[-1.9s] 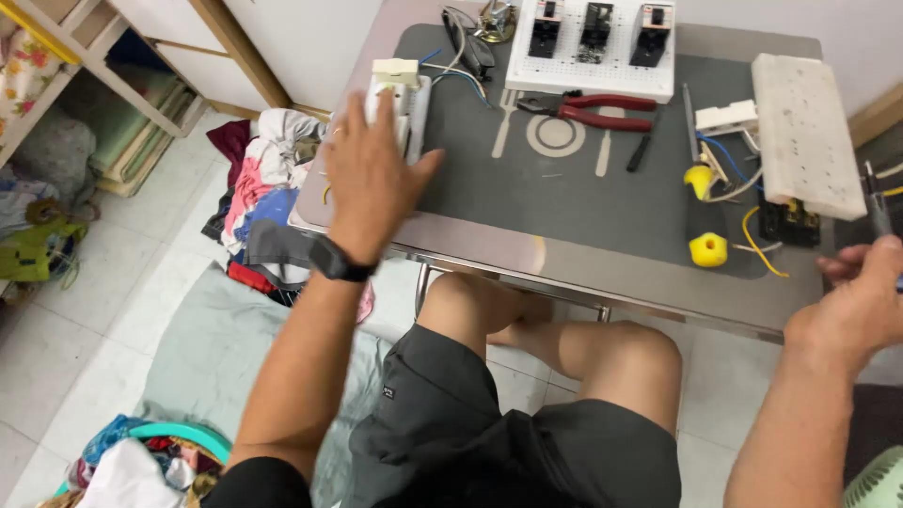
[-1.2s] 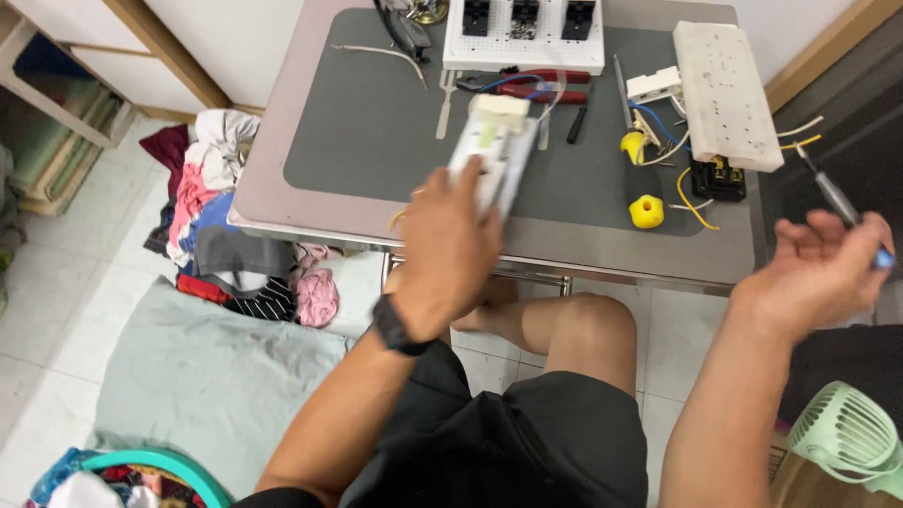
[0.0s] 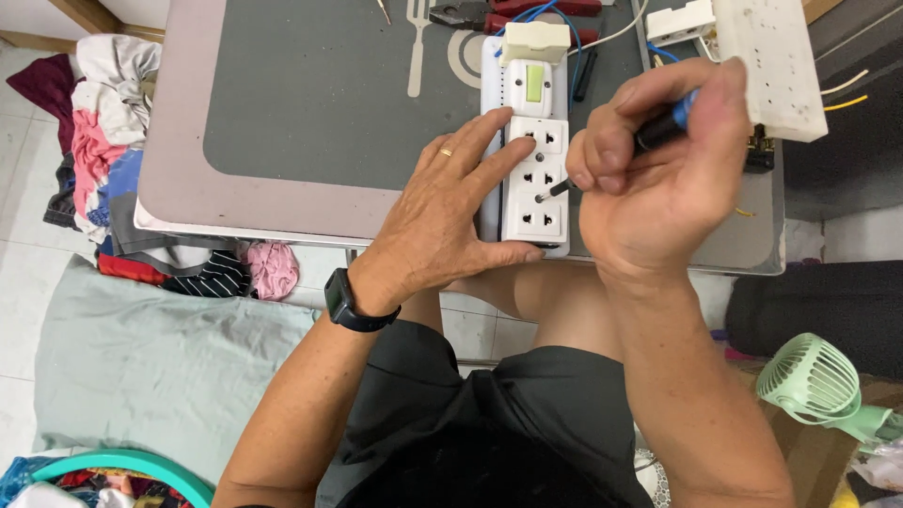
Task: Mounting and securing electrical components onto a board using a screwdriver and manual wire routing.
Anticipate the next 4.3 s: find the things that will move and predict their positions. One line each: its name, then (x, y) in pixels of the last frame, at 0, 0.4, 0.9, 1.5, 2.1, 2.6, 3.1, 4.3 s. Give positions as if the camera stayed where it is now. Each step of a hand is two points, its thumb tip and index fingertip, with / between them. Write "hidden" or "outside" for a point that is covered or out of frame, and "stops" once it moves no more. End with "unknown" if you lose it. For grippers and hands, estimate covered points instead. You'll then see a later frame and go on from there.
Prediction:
black screwdriver with blue cap: (635, 143) (603, 144) (572, 137) (560, 153) (575, 160) (594, 151) (606, 117) (596, 111)
left hand: (539, 255)/(530, 142) (541, 254)/(530, 139) (545, 250)/(532, 137) (543, 253)/(526, 140) (557, 250)/(537, 126) (555, 251)/(539, 123) (557, 251)/(540, 124) (556, 252)/(538, 133)
right hand: (737, 80)/(633, 106) (639, 88)/(578, 56) (549, 68)/(576, 59) (567, 135)/(517, 84) (589, 127)/(554, 88) (580, 123)/(568, 72) (624, 78)/(594, 40) (596, 49)/(601, 63)

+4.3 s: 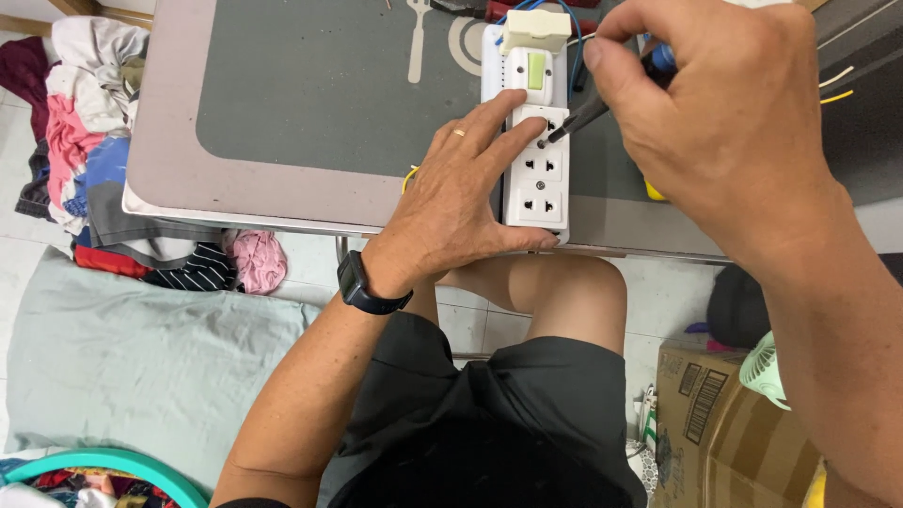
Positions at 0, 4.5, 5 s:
black screwdriver with blue cap: (600, 102) (580, 105) (579, 104)
left hand: (555, 242)/(540, 124) (556, 245)/(532, 94) (556, 244)/(533, 98)
right hand: (602, 40)/(606, 54) (616, 69)/(575, 35) (567, 43)/(577, 32)

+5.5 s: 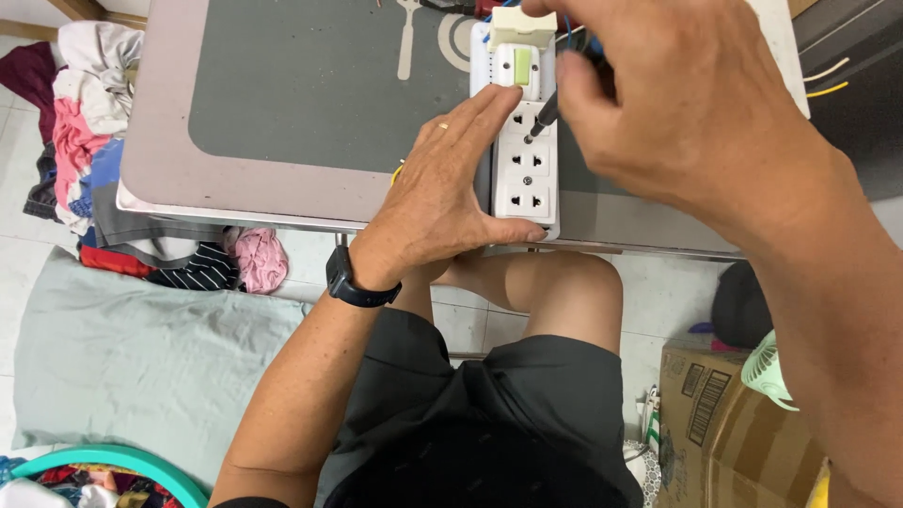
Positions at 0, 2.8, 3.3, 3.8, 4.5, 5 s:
black screwdriver with blue cap: (559, 96) (594, 28) (613, 139) (667, 223) (671, 193) (650, 220)
white electrical board with switch and socket base: (515, 127) (517, 149) (517, 149) (517, 149) (522, 138) (522, 136)
white three-outlet socket cover: (528, 161) (486, 107) (252, 36) (244, 24) stops
left hand: (543, 237)/(517, 92) (517, 197)/(470, 11) (287, 99)/outside (327, 114)/(287, 8) (519, 251)/(496, 149) (521, 250)/(495, 150)
right hand: (586, 56)/(542, 18) outside/(664, 22) (651, 144)/(659, 112) (704, 226)/(738, 188) (714, 181)/(753, 137) (689, 186)/(705, 153)

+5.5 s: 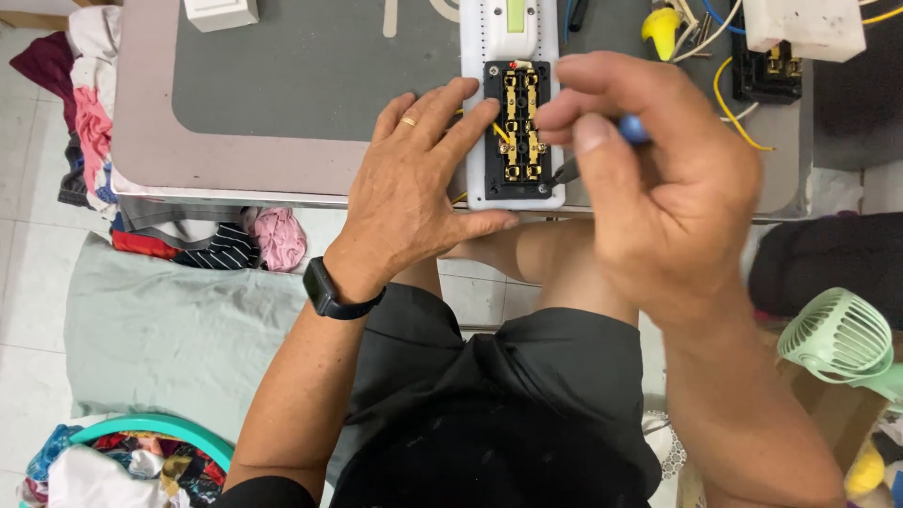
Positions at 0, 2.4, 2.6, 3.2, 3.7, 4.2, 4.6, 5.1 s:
black screwdriver with blue cap: (590, 155) (583, 158) (582, 156) (584, 143) (581, 157) (589, 163) (579, 170) (574, 168)
left hand: (521, 223)/(491, 102) (566, 349)/(559, 350) (503, 260)/(495, 269) (531, 213)/(518, 104) (533, 216)/(518, 109) stops
right hand: (596, 117)/(572, 75) (579, 120)/(572, 81) (591, 112)/(556, 65) (584, 78)/(571, 48) (614, 127)/(558, 67) (587, 115)/(586, 85) (596, 124)/(570, 87) (570, 144)/(556, 84)

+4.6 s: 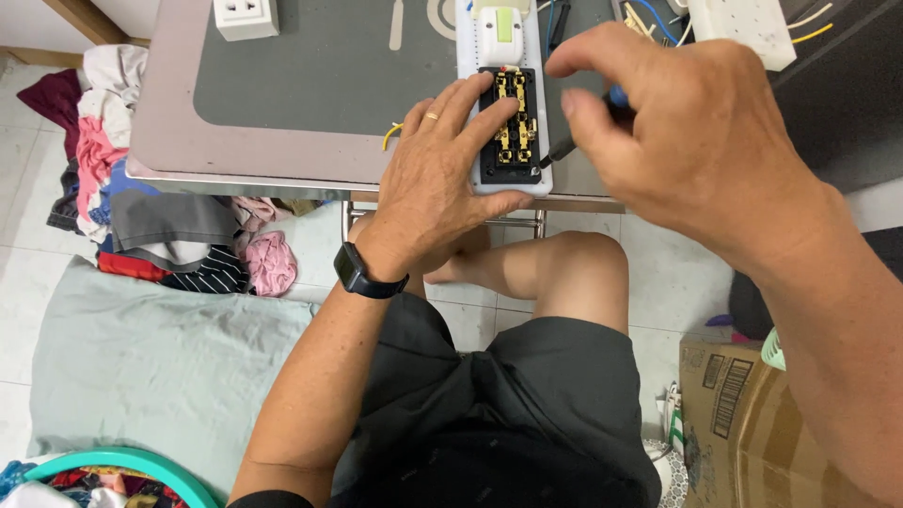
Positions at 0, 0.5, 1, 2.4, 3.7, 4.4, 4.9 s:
black screwdriver with blue cap: (574, 138) (570, 135) (579, 135) (646, 47) (528, 21) (527, 14) (497, 3)
white electrical board with switch and socket base: (505, 87) (504, 88) (505, 87) (502, 91) (498, 77) stops
small metal screw: (535, 171) (533, 171) (530, 172) hidden (255, 48) stops
left hand: (527, 201)/(514, 105) (527, 202)/(512, 105) (530, 193)/(512, 101) (469, 65)/(451, 63) (521, 193)/(480, 72) (512, 192)/(472, 87) (513, 193)/(474, 86)
right hand: (587, 96)/(564, 67) (565, 113)/(552, 62) (592, 99)/(564, 60) outside outside outside outside

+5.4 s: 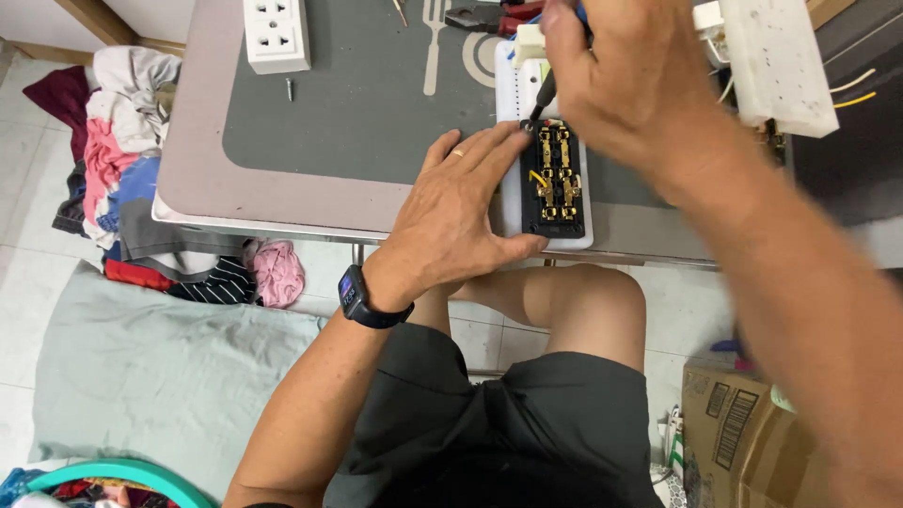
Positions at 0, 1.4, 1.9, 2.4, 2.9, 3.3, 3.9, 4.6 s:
black screwdriver with blue cap: (552, 82) hidden (547, 102) (538, 107) (550, 73) (545, 97) (544, 85) hidden
white electrical board with switch and socket base: (546, 138) (515, 181) (531, 137) (527, 141) (546, 142) stops
left hand: (541, 246)/(522, 134) (537, 230)/(535, 180) (540, 239)/(558, 171) stops
right hand: (564, 8)/(548, 35) outside/(564, 35) outside/(610, 7) outside/(584, 9) outside/(590, 14) outside/(496, 41) outside/(565, 16) unknown

